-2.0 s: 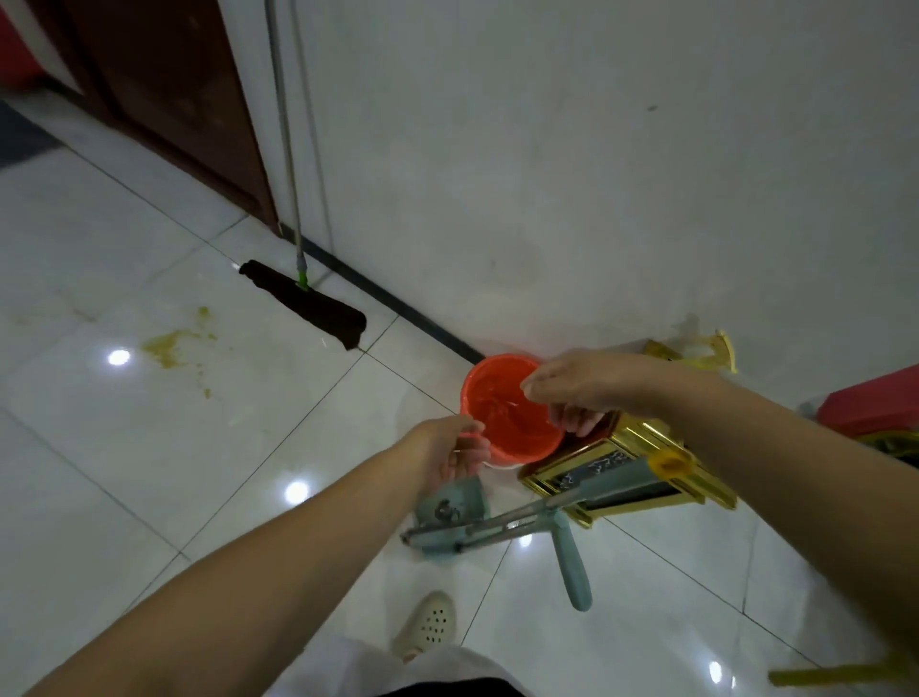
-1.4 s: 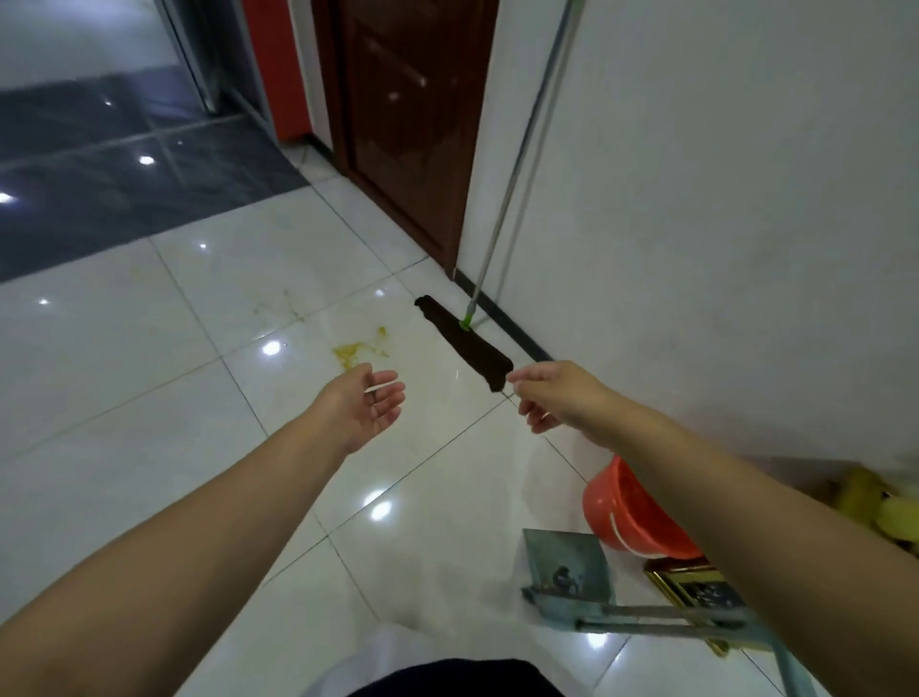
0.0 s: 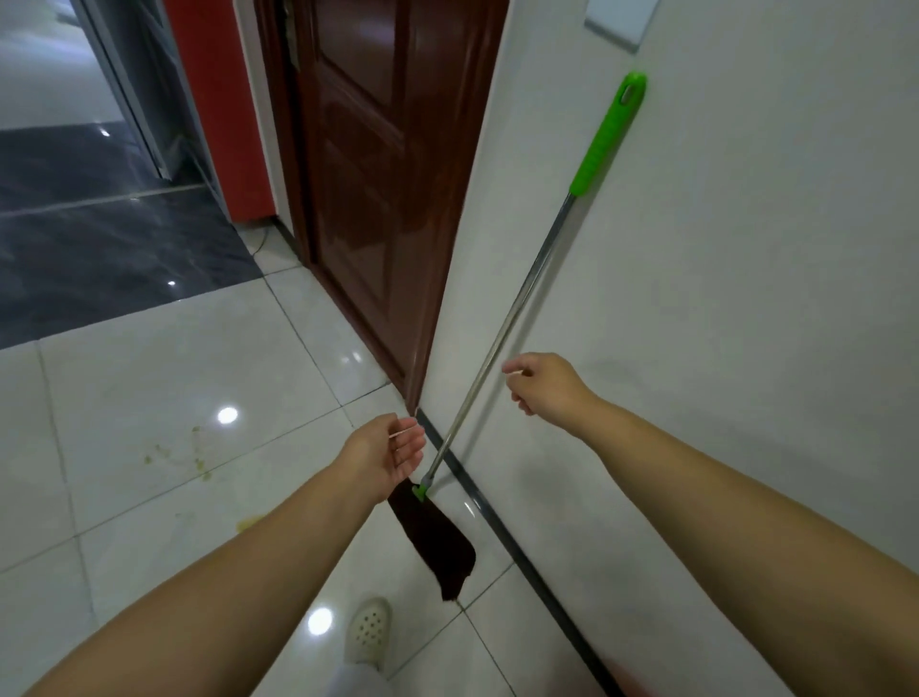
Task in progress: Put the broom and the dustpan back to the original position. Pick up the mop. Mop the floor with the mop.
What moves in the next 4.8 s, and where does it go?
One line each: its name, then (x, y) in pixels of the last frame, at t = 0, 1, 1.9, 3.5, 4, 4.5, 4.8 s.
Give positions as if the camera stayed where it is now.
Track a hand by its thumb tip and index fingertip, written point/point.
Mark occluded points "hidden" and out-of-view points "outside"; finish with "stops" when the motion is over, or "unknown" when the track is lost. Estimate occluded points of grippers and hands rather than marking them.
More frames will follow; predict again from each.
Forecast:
flat mop with green grip and dark cloth head: (514, 312) (517, 356) (507, 545) outside outside outside outside
left hand: (400, 423)/(420, 426) (421, 386)/(440, 388) (309, 597)/(331, 611) unknown
right hand: (511, 377)/(501, 367) (554, 312)/(544, 320) (585, 544)/(583, 583) unknown

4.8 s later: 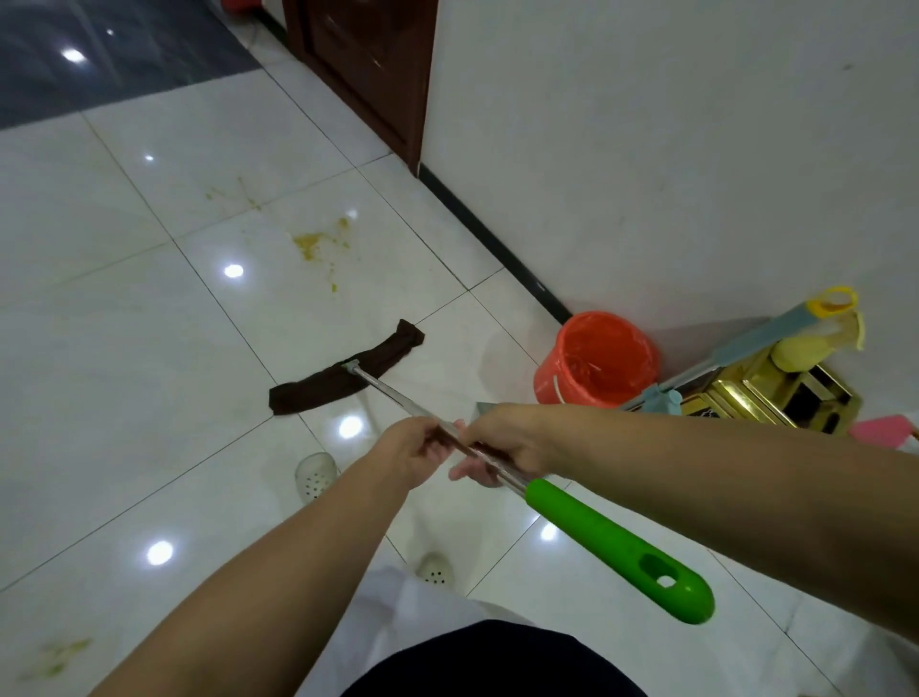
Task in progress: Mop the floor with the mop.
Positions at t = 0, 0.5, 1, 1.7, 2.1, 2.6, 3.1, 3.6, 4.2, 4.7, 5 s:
flat mop with green grip and dark cloth head: (428, 418) (407, 362) (341, 245) (298, 168) (327, 209) (399, 300) (411, 273) (424, 314) (425, 328) (375, 252) (332, 185)
left hand: (442, 430)/(447, 425) (414, 377)/(419, 371) (354, 266)/(358, 261) (304, 183)/(310, 183) (332, 224)/(339, 226) (402, 317)/(412, 315) (414, 283)/(423, 283) (427, 324)/(435, 321) (430, 342)/(438, 340) (381, 272)/(386, 267) (341, 209)/(345, 204)
right hand: (463, 443)/(456, 450) (424, 377)/(425, 374) (347, 247)/(347, 239) (293, 169)/(290, 161) (328, 213)/(325, 198) (414, 320)/(413, 303) (431, 293)/(426, 280) (442, 329)/(443, 319) (447, 346)/(449, 333) (389, 266)/(387, 246) (340, 194)/(336, 173)

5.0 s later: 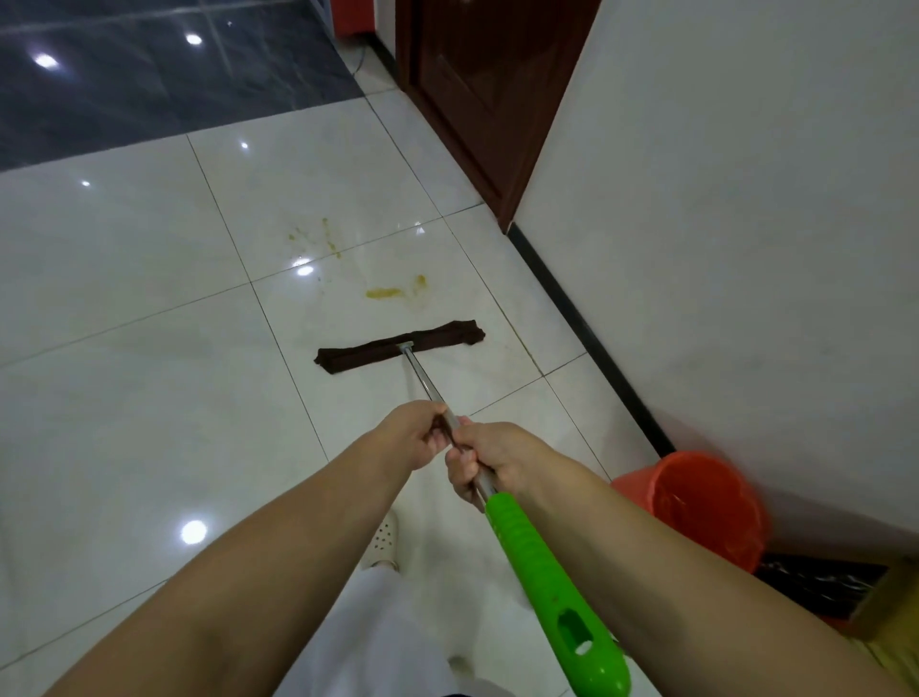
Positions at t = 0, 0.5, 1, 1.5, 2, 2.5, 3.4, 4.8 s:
flat mop with green grip and dark cloth head: (441, 407) (394, 280) (406, 263) (496, 304) (489, 271) (390, 179) (283, 87) (444, 219)
left hand: (442, 411)/(450, 413) (400, 294)/(403, 291) (411, 280)/(412, 277) (506, 323)/(515, 323) (487, 285)/(495, 281) (396, 204)/(398, 196) (289, 111)/(298, 103) (433, 234)/(445, 232)
right hand: (452, 443)/(454, 435) (396, 298)/(395, 281) (409, 272)/(407, 264) (531, 319)/(523, 309) (519, 285)/(513, 272) (408, 184)/(404, 167) (278, 87)/(274, 84) (461, 179)/(457, 172)

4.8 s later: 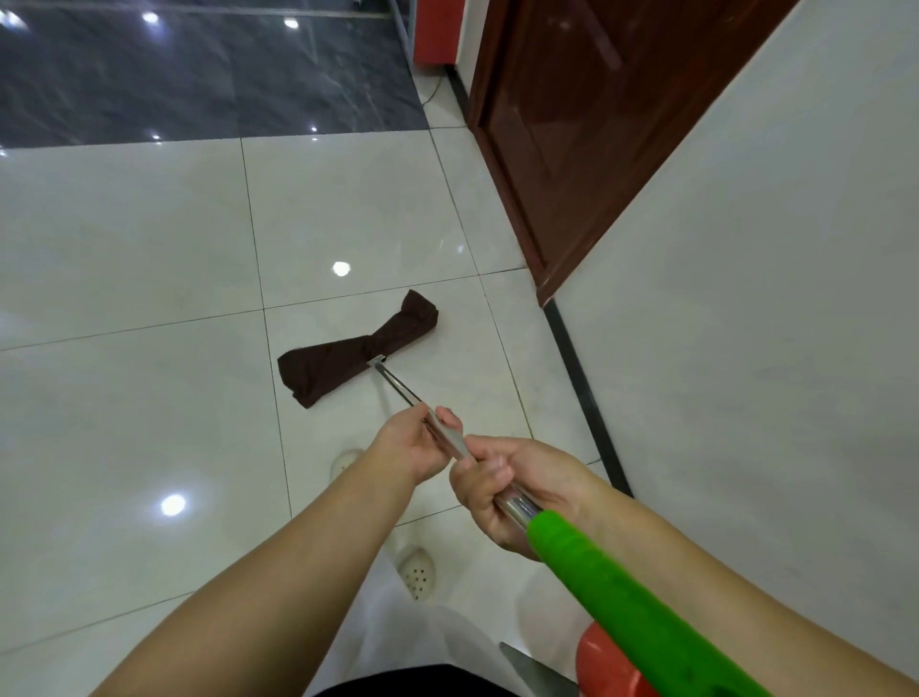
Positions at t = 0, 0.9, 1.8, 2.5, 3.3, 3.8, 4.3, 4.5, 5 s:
flat mop with green grip and dark cloth head: (437, 424) (362, 253) (389, 125) (405, 53) outside outside outside outside outside
left hand: (430, 402)/(444, 406) (374, 276)/(376, 270) (385, 149)/(389, 161) (400, 89)/(409, 83) outside outside outside outside outside
right hand: (455, 430)/(452, 414) (369, 254)/(374, 242) (414, 108)/(426, 94) (439, 25)/(449, 8) outside outside outside outside unknown

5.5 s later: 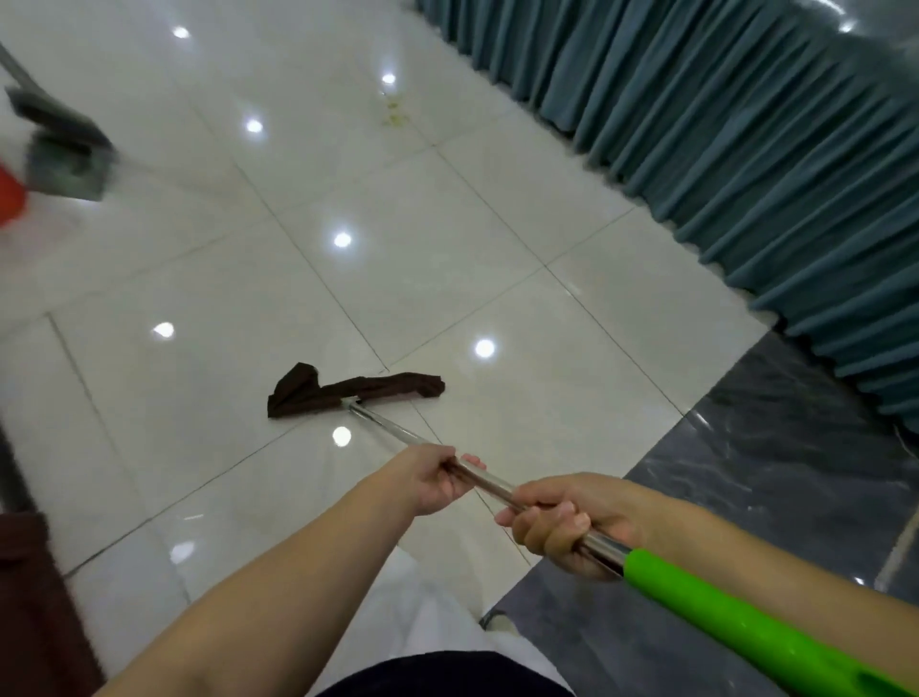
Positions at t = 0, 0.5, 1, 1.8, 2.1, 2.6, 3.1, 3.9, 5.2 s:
flat mop with green grip and dark cloth head: (445, 458) (584, 590) (546, 619) (166, 454) (134, 397) (190, 452) (385, 661) outside (372, 315)
left hand: (456, 454)/(469, 459) (586, 574)/(612, 581) (530, 579)/(550, 579) (207, 448)/(215, 448) (161, 397)/(168, 394) (214, 444)/(229, 446) (393, 625)/(408, 635) outside (386, 333)/(394, 332)

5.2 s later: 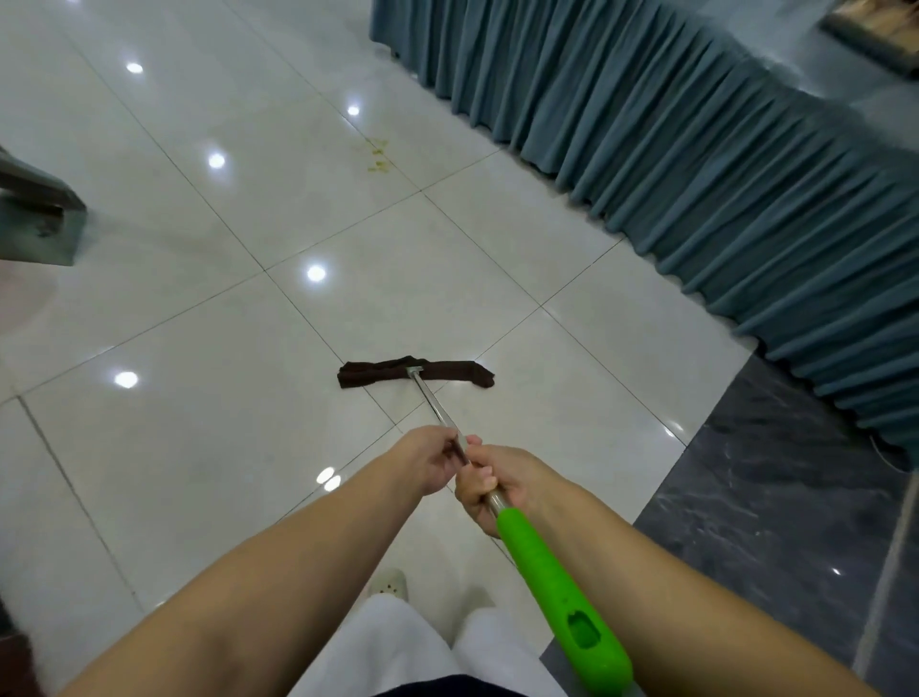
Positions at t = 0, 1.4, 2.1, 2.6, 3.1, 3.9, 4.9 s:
flat mop with green grip and dark cloth head: (451, 431) (443, 82) outside outside outside outside outside
left hand: (456, 441)/(468, 442) (442, 102)/(457, 100) (408, 16)/(415, 19) (427, 27)/(431, 16) outside (465, 14)/(475, 9) outside
right hand: (464, 460)/(473, 439) (448, 88)/(456, 70) outside outside outside outside outside

